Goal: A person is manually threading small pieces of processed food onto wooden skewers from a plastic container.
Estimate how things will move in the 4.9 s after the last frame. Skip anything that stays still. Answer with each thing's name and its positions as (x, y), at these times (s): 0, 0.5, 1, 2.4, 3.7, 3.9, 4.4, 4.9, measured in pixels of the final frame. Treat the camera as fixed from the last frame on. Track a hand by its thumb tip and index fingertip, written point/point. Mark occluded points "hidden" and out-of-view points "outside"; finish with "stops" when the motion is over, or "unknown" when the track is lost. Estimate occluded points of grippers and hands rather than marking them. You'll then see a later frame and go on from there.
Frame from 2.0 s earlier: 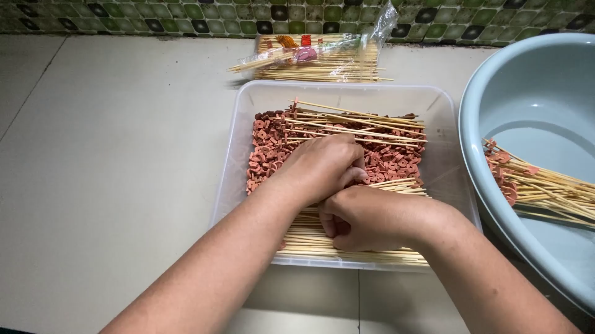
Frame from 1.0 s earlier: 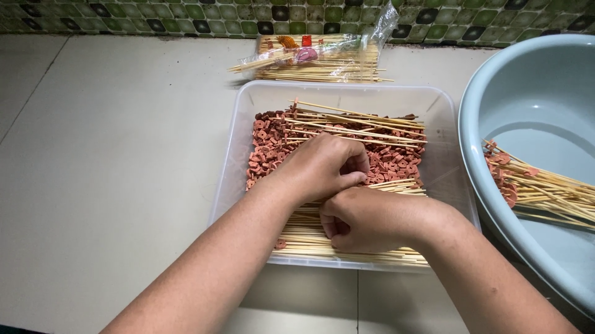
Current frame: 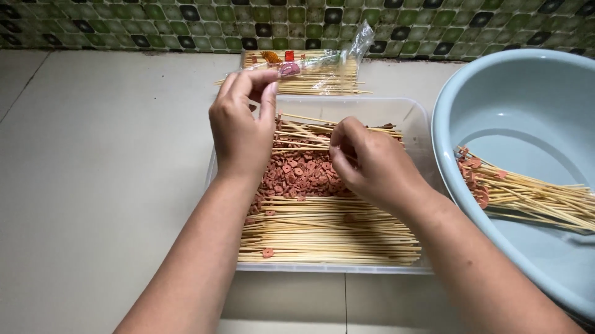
wooden skewer: (344, 155) (337, 137) (333, 145) (343, 149) (331, 163) stops
small pink sausage slice: (275, 83) (280, 105) (283, 110) (304, 121) hidden hidden hidden hidden
left hand: (271, 84)/(276, 77) (275, 108)/(277, 99) (277, 111)/(277, 98) (298, 122)/(301, 115) (321, 193)/(322, 188) (322, 192)/(327, 181) (326, 196)/(321, 183) (326, 187)/(321, 185)
right hand: (334, 158)/(335, 147) (344, 141)/(319, 121) (339, 150)/(313, 128) (342, 148)/(321, 129) (314, 240)/(315, 238) (318, 247)/(319, 240) (320, 249)/(323, 244) (320, 245)/(322, 244)

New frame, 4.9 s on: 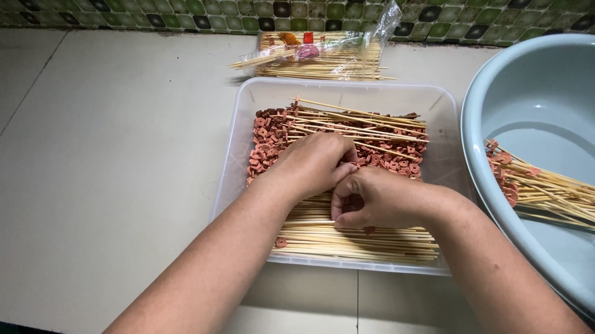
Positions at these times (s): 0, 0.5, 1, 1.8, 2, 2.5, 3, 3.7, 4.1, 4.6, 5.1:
wooden skewer: (358, 224) (357, 221) (357, 206) (362, 116) (354, 121) (356, 125) (359, 125) (373, 112) (372, 114) (360, 101) (357, 108)
small pink sausage slice: hidden (356, 164) (359, 137) (303, 72) (309, 80) (311, 83) (318, 87) (302, 79) (300, 84) (291, 84) hidden
left hand: (347, 170)/(342, 168) (348, 165)/(344, 165) (356, 136)/(351, 144) (300, 77)/(300, 68) (306, 86)/(308, 70) (305, 87)/(302, 71) (312, 91)/(314, 77) (298, 88)/(298, 75) (298, 89)/(297, 81) (288, 87)/(288, 84) (289, 92)/(277, 72)
right hand: (340, 228)/(342, 227) (338, 225)/(347, 228) (339, 209)/(340, 213) (371, 135)/(351, 106) (367, 138)/(343, 110) (370, 144)/(343, 112) (372, 143)/(347, 113) (389, 123)/(376, 119) (388, 122)/(369, 124) (389, 126)/(372, 119) (381, 145)/(367, 116)

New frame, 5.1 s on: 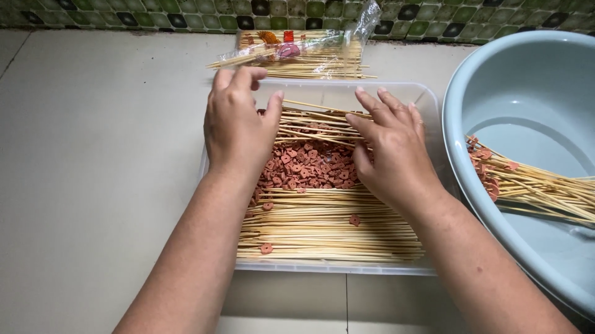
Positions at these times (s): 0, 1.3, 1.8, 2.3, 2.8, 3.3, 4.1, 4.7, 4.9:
wooden skewer: hidden hidden hidden (348, 216) (349, 215) (347, 215) (346, 213) (338, 143) (337, 137)
small pink sausage slice: hidden hidden hidden hidden hidden hidden (321, 143) (290, 98) (285, 95)
left hand: (271, 97)/(258, 77) (319, 174)/(325, 174) (327, 167)/(326, 169) (318, 158)/(324, 155) (312, 170)/(314, 156) (303, 154)/(310, 151) (312, 144)/(322, 143) (281, 100)/(288, 98) (275, 99)/(280, 94)
right hand: (363, 148)/(349, 120) (334, 222)/(338, 217) (337, 218)/(340, 217) (337, 216)/(338, 217) (337, 217)/(336, 218) (336, 217)/(334, 217) (335, 217)/(332, 214) (345, 152)/(333, 140) (351, 152)/(326, 126)

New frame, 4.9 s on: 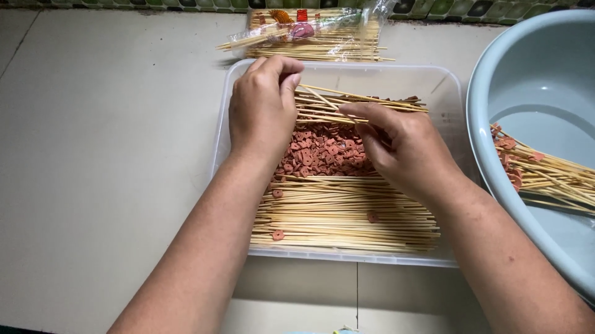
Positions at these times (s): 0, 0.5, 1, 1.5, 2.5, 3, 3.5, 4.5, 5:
wooden skewer: (352, 122) (352, 118) (353, 119) (355, 122) (354, 94) stops
small pink sausage slice: (298, 76) (297, 78) (300, 83) (311, 86) (288, 81) stops
left hand: (289, 79)/(294, 74) (290, 79)/(288, 62) (292, 85)/(294, 77) (303, 90)/(304, 84) (329, 157)/(332, 155) (330, 153)/(338, 137) (330, 156)/(332, 143) (329, 159)/(332, 157) (333, 155)/(333, 155)
right hand: (367, 136)/(342, 108) (364, 134)/(339, 108) (366, 134)/(342, 110) (369, 136)/(342, 108) (343, 194)/(342, 188) (343, 196)/(342, 189) (344, 198)/(344, 191) (349, 197)/(343, 188) (350, 189)/(340, 180)

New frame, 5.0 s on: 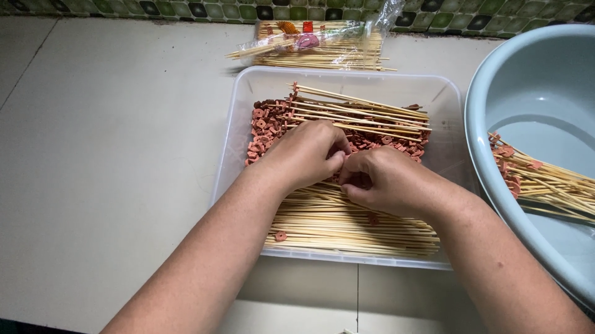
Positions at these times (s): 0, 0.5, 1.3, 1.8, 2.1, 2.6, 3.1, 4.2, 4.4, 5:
wooden skewer: (359, 192) (361, 188) (358, 113) (355, 115) (355, 118) (356, 119) (358, 120) (361, 107) (366, 106) (364, 138)
small pink sausage slice: (345, 155) (347, 152) (305, 70) (300, 75) (301, 78) (303, 80) (305, 81) (304, 74) hidden hidden
left hand: (337, 160)/(338, 160) (337, 155)/(342, 158) (290, 77)/(296, 64) (290, 75)/(294, 63) (293, 78)/(289, 62) (298, 82)/(298, 74) (301, 88)/(303, 76) (280, 49)/(276, 36) (319, 66)/(321, 59) (324, 88)/(331, 80)
right hand: (354, 193)/(344, 184) (351, 188)/(343, 178) (372, 130)/(353, 105) (372, 138)/(348, 110) (371, 137)/(350, 113) (373, 139)/(349, 113) (374, 138)/(348, 113) (388, 125)/(367, 107) (391, 121)/(379, 121) (340, 208)/(339, 197)

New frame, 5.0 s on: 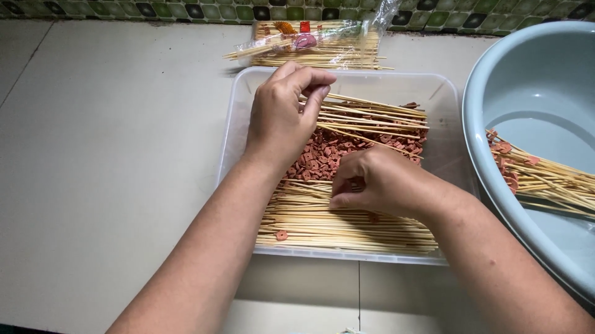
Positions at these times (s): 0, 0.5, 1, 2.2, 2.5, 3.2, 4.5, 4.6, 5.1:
wooden skewer: (353, 206) (355, 198) (350, 122) (359, 125) (369, 115) (359, 104) stops
wooden skewer: hidden hidden hidden hidden hidden hidden (353, 211) (353, 210) (381, 175)
small pink sausage slice: hidden hidden (305, 81) (318, 85) (303, 82) (295, 93) stops
left hand: (321, 90)/(328, 81) (318, 92)/(322, 81) (300, 83)/(304, 77) (315, 87)/(314, 80) (299, 81)/(300, 76) (297, 101)/(290, 93) (331, 172)/(330, 170) (331, 168)/(334, 165) (328, 167)/(329, 174)
right hand: (338, 209)/(337, 198) (342, 205)/(341, 196) (356, 134)/(349, 119) (366, 131)/(352, 116) (382, 124)/(372, 118) (378, 139)/(370, 120) (346, 212)/(343, 206) (347, 214)/(343, 207) (357, 190)/(342, 179)

